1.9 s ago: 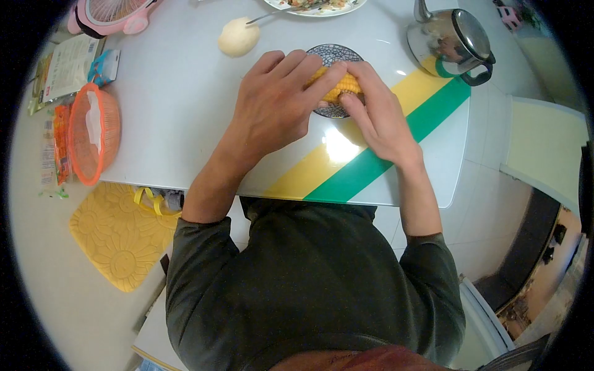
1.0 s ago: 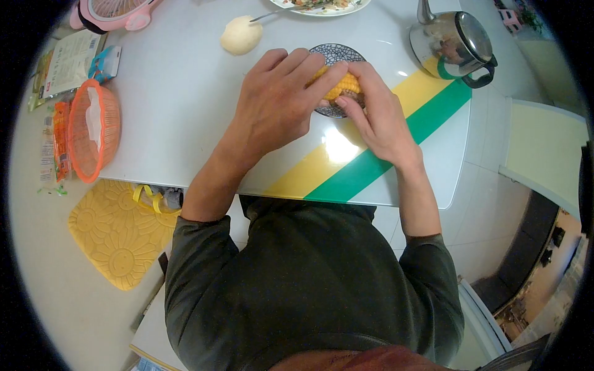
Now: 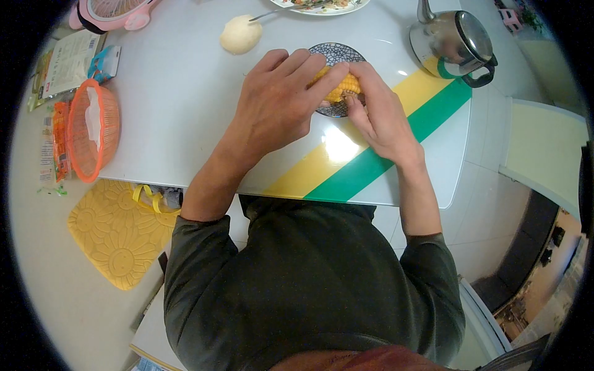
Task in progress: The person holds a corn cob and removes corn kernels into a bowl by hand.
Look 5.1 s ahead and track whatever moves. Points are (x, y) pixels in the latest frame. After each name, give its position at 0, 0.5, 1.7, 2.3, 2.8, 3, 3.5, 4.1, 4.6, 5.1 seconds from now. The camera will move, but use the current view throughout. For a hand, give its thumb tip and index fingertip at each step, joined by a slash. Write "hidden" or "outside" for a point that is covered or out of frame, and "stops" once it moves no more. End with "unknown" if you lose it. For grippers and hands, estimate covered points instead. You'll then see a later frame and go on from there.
left hand: (320, 98)/(342, 67) (323, 97)/(342, 67) (322, 99)/(340, 67) (320, 97)/(338, 65) (321, 99)/(339, 67) (320, 99)/(339, 67) (314, 94)/(337, 65) (309, 89)/(337, 64) (308, 85)/(336, 60) (316, 95)/(338, 64)
right hand: (347, 101)/(345, 69) (336, 93)/(341, 69) (344, 91)/(339, 69) (342, 96)/(341, 69) (345, 89)/(339, 68) (348, 92)/(340, 68) (342, 93)/(338, 66) (333, 98)/(337, 65) (341, 96)/(340, 62) (336, 100)/(342, 64)

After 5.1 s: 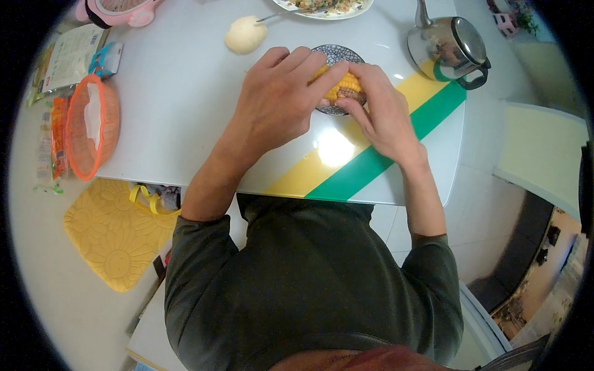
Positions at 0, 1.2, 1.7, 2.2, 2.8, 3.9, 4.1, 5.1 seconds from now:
yellow corn cob: (317, 79) (270, 55) (268, 54) (304, 72) (316, 37) (307, 49) (302, 46) (298, 44)
left hand: (320, 94)/(342, 65) (275, 72)/(287, 29) (275, 69)/(284, 27) (313, 91)/(328, 33) (308, 33)/(309, 19) (313, 50)/(290, 26) (314, 51)/(287, 26) (317, 50)/(285, 29)
right hand: (340, 99)/(346, 65) (358, 87)/(338, 74) (364, 85)/(341, 74) (335, 80)/(327, 49) (363, 58)/(348, 34) (341, 81)/(342, 49) (336, 78)/(339, 50) (332, 69)/(336, 49)

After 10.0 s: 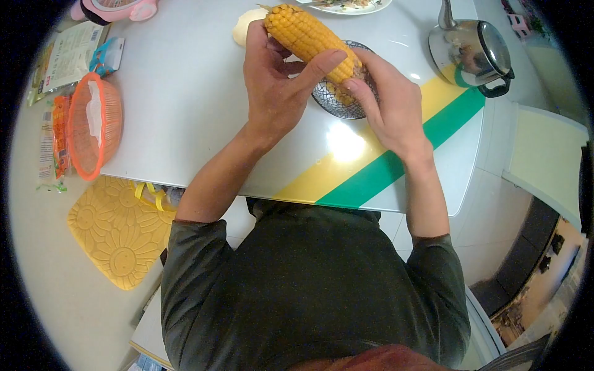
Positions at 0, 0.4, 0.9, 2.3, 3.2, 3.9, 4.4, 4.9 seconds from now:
left hand: (339, 53)/(298, 29) (322, 44)/(295, 28) (317, 50)/(295, 26) (321, 60)/(300, 24) (324, 59)/(301, 22) (326, 63)/(306, 25) stops
right hand: (344, 80)/(351, 54) (353, 74)/(354, 55) (349, 81)/(354, 49) (353, 77)/(351, 51) stops

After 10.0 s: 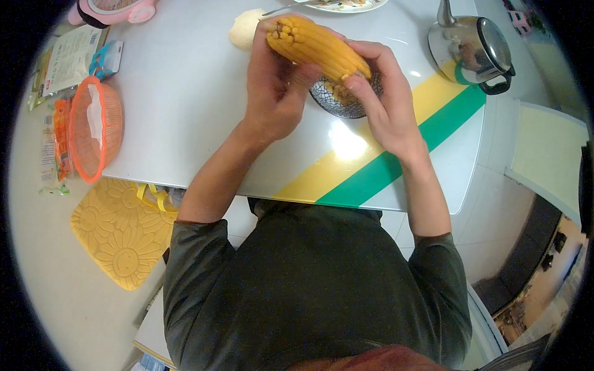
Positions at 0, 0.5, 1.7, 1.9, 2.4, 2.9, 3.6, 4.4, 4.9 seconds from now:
left hand: (323, 64)/(304, 20) (319, 61)/(304, 16) (325, 70)/(307, 23) (325, 69)/(306, 24) (319, 65)/(308, 25) (332, 74)/(311, 27) (325, 69)/(307, 24) (327, 74)/(309, 25) (324, 67)/(309, 25)

